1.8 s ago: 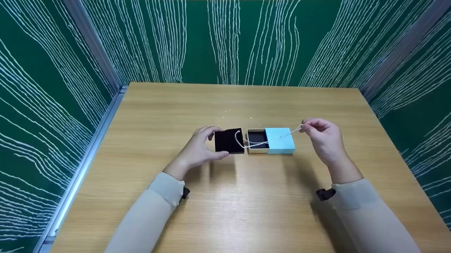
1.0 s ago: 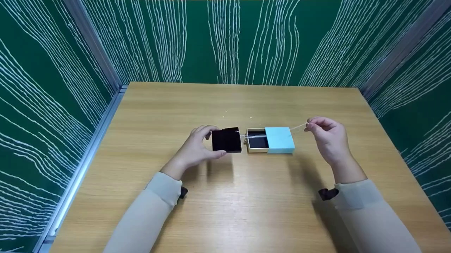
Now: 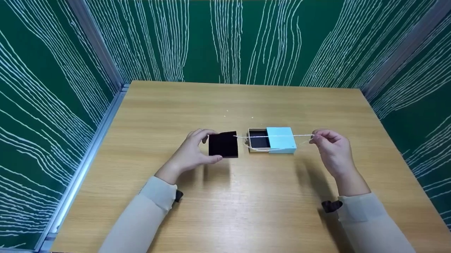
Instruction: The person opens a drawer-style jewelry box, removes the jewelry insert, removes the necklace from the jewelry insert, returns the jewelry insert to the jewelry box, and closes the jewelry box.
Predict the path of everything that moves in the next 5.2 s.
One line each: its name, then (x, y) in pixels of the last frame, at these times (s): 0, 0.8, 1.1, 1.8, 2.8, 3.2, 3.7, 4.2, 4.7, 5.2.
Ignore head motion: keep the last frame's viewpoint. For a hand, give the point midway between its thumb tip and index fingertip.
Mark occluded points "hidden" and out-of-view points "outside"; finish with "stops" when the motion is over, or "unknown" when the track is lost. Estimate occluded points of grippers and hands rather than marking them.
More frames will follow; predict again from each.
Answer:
black velvet jewelry insert: (223, 145) (222, 149) (220, 149) (222, 150) (228, 147) (229, 147) (230, 147) (234, 145) (240, 142) (241, 138)
thin silver necklace: (276, 139) (276, 145) (286, 159) (307, 165) stops
left hand: (229, 145) (228, 148) (227, 149) (229, 149) (234, 146) (235, 146) (236, 146) (240, 144) (246, 140) (248, 137)
right hand: (323, 134) (325, 141) (326, 142) (324, 148) (318, 159) (316, 159) (312, 152) (303, 142) (297, 136) (299, 135)

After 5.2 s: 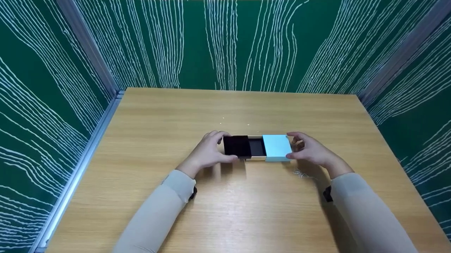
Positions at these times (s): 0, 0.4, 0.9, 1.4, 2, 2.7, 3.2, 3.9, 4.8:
black velvet jewelry insert: (237, 146) (239, 143) (242, 143) (246, 144) (247, 145) (250, 146) (251, 146) (252, 146) (255, 146)
left hand: (243, 145) (245, 142) (249, 142) (252, 142) (254, 143) (256, 145) (257, 144) (259, 145) (265, 146)

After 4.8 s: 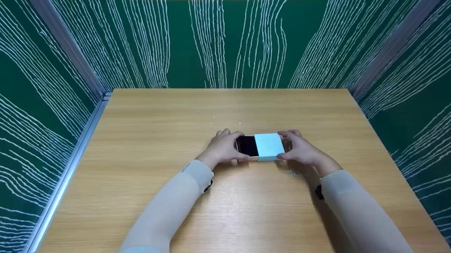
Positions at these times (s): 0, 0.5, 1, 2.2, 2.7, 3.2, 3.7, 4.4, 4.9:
left hand: (257, 145) (250, 143) (254, 145) (247, 146) (247, 147) (251, 147) (253, 147) (257, 147) (262, 148)

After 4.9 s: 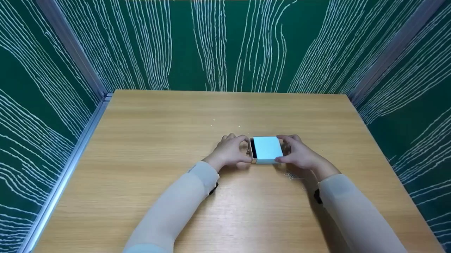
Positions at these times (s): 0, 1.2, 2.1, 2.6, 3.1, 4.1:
light blue drawer-style jewelry box: (266, 150) (268, 150) (267, 150) (268, 149) (266, 149) (258, 145)
left hand: (261, 151) (266, 148) (233, 148) (219, 149) (210, 149) (208, 148)
right hand: (285, 146) (285, 146) (284, 146) (284, 146) (283, 146) (274, 142)

